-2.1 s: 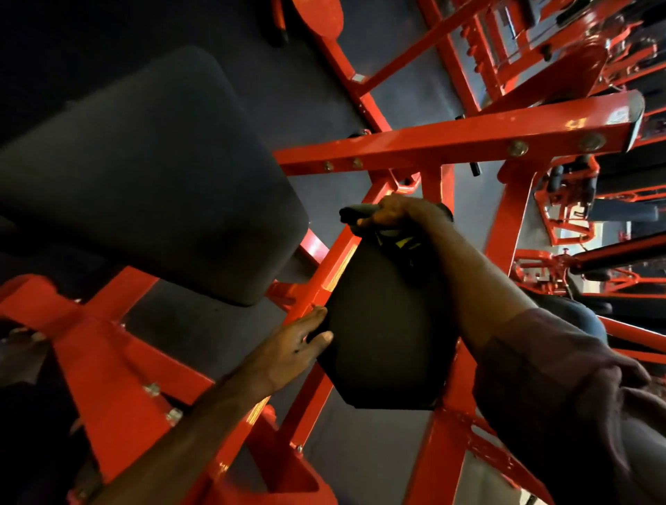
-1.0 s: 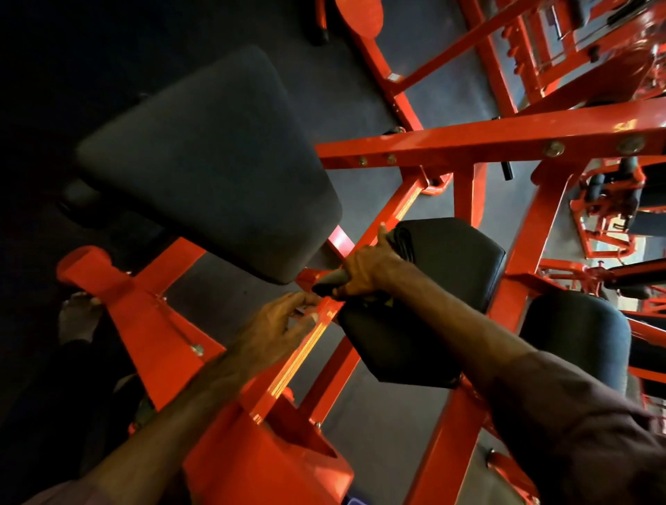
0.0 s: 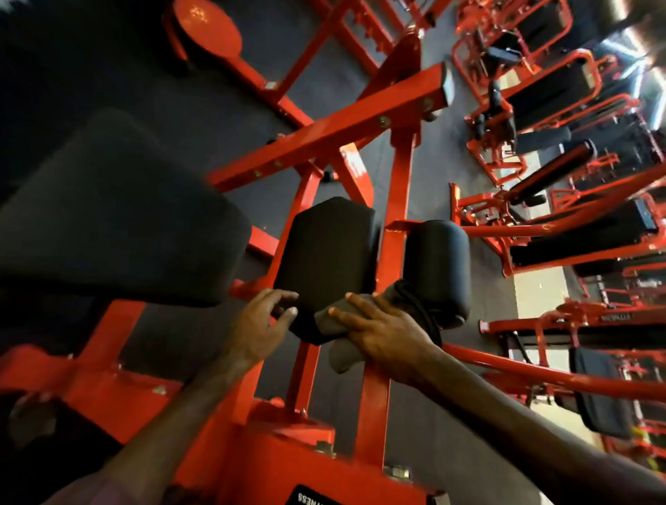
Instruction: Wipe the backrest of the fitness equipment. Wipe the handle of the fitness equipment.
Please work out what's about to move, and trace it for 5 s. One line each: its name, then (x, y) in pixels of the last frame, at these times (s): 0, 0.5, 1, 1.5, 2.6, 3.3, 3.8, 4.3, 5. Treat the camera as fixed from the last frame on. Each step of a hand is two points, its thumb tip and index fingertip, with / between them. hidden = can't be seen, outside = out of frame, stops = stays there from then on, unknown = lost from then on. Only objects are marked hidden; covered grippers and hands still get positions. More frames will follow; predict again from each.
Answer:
grey cleaning cloth: (364, 325) (453, 300) (460, 287) (476, 263) (478, 246) (473, 250) (470, 242) (481, 248) (471, 255)
left hand: (293, 309)/(297, 297) (400, 287)/(403, 278) (429, 280)/(414, 271) (433, 274)/(431, 264) (467, 281)/(440, 257) (442, 272)/(438, 261) (445, 277)/(429, 269) (437, 269)/(427, 258) (440, 272)/(426, 263)
right hand: (364, 349)/(346, 334) (435, 303)/(439, 273) (448, 285)/(457, 257) (467, 259)/(478, 241) (471, 238)/(478, 225) (461, 258)/(466, 238) (462, 245)/(468, 225) (472, 251)/(477, 233) (465, 257)/(472, 235)

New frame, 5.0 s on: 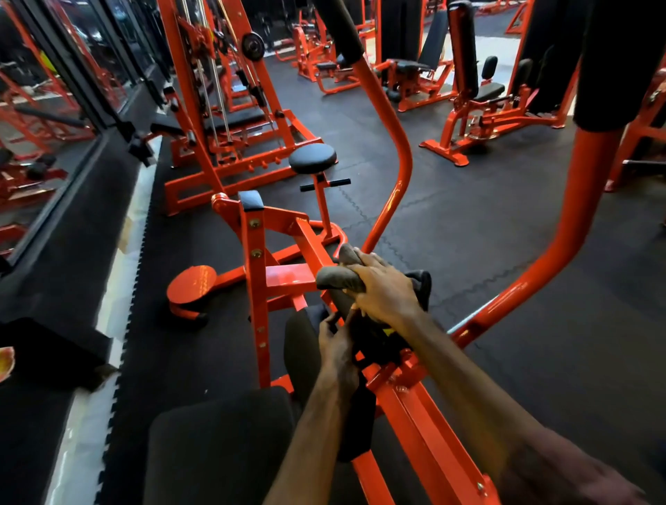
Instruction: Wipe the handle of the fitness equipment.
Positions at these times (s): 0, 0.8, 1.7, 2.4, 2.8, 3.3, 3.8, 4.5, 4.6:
grey cleaning cloth: (356, 279) (373, 305) (367, 265) (357, 308) (342, 274) (368, 328) (495, 445) outside outside
left hand: (360, 309)/(354, 308) (350, 305)/(353, 313) (353, 318)/(346, 311) (355, 328)/(359, 322) (357, 340)/(352, 316) (330, 389)/(336, 376) (426, 397)/(422, 377) outside outside
right hand: (349, 289)/(342, 267) (371, 317)/(363, 284) (357, 277)/(356, 255) (355, 322)/(342, 289) (328, 288)/(319, 267) (355, 376)/(332, 349) (479, 455)/(446, 412) outside outside

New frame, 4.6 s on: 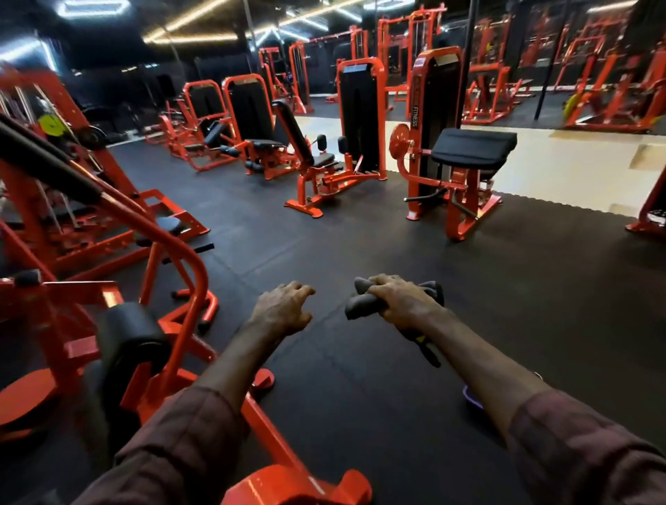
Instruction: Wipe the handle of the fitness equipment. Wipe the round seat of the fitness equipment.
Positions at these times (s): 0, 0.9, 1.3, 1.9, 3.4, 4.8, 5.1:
grey cleaning cloth: (383, 302) (326, 201) (282, 187) (216, 196) (170, 218) (163, 216) (168, 219)
left hand: (313, 313)/(314, 289) (288, 209)/(281, 201) (254, 194)/(247, 189) (195, 207)/(186, 203) (144, 229)/(135, 230) (148, 230)/(143, 241) (142, 232)/(135, 238)
right hand: (385, 308)/(368, 298) (328, 203)/(317, 200) (283, 189)/(274, 187) (217, 197)/(208, 197) (169, 222)/(165, 215) (156, 219)/(157, 216) (163, 221)/(163, 217)

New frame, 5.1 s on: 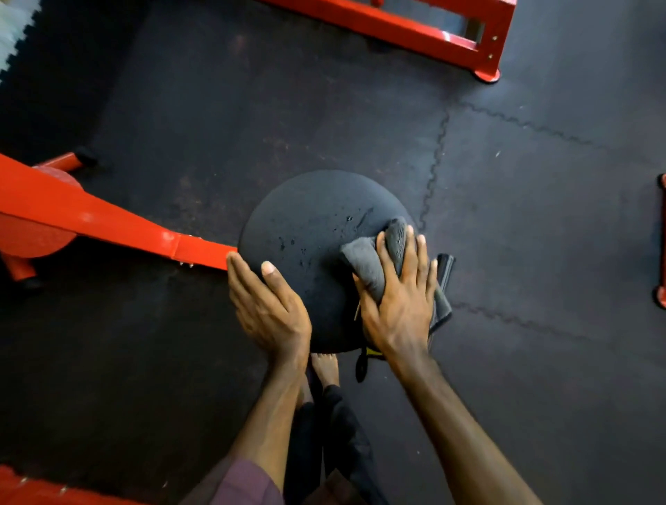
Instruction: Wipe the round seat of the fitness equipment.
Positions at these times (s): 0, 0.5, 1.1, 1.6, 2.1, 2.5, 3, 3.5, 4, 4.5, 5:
grey cleaning cloth: (385, 269) (379, 290) (382, 284) (392, 272) (388, 260) (389, 258) (384, 258) (361, 267) (366, 265) (376, 263) (382, 261)
left hand: (264, 266)/(235, 257) (265, 221)/(253, 197) (253, 225)/(241, 204) (257, 270)/(238, 252) (254, 259)/(239, 237) (255, 234)/(249, 211) (262, 219)/(261, 195) (266, 211)/(267, 188) (265, 213)/(267, 191) (275, 200)/(282, 177) (252, 267)/(241, 248)
right hand: (361, 266)/(384, 230) (356, 299)/(384, 258) (358, 297)/(382, 255) (371, 273)/(397, 233) (363, 268)/(386, 229) (362, 265)/(385, 223) (354, 273)/(375, 229) (334, 286)/(348, 239) (348, 281)/(347, 230) (359, 289)/(357, 238) (368, 279)/(365, 231)

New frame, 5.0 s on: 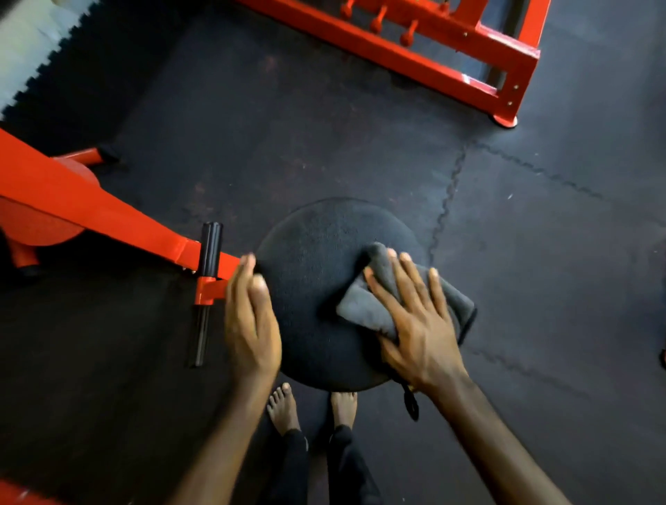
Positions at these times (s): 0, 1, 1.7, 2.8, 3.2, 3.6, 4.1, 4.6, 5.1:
grey cleaning cloth: (393, 297) (393, 229) (446, 301) (440, 292) (425, 246) (424, 235) (319, 190) (255, 249) (273, 303)
round black swivel seat with T-handle: (341, 294) (348, 288) (350, 286) (359, 292) (346, 293) (342, 292) (331, 297) (317, 319) (313, 319)
left hand: (260, 287)/(251, 266) (268, 252)/(263, 228) (322, 209)/(334, 189) (276, 256)/(267, 230) (252, 314)/(239, 294) (250, 280)/(244, 260) (253, 273)/(249, 254) (247, 295)/(207, 291) (226, 385)/(226, 371)
right hand: (377, 313)/(379, 263) (378, 239)/(384, 198) (432, 291)/(425, 287) (424, 294)/(432, 268) (414, 250)/(420, 239) (406, 223)/(407, 231) (291, 199)/(312, 200) (229, 299)/(243, 270) (271, 375)/(245, 356)

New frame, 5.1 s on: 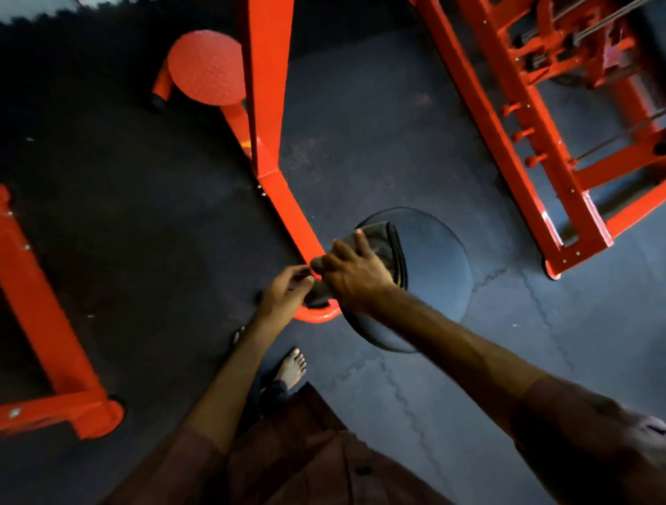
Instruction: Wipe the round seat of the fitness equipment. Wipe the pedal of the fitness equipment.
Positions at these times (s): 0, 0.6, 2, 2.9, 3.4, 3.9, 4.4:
grey cleaning cloth: (369, 255) (569, 461) hidden hidden hidden hidden hidden
round black swivel seat with T-handle: (404, 279) (440, 306) hidden hidden hidden hidden hidden
left hand: (313, 278)/(310, 272) (519, 366)/(534, 349) unknown
right hand: (337, 295)/(325, 272) (561, 463)/(566, 429) unknown

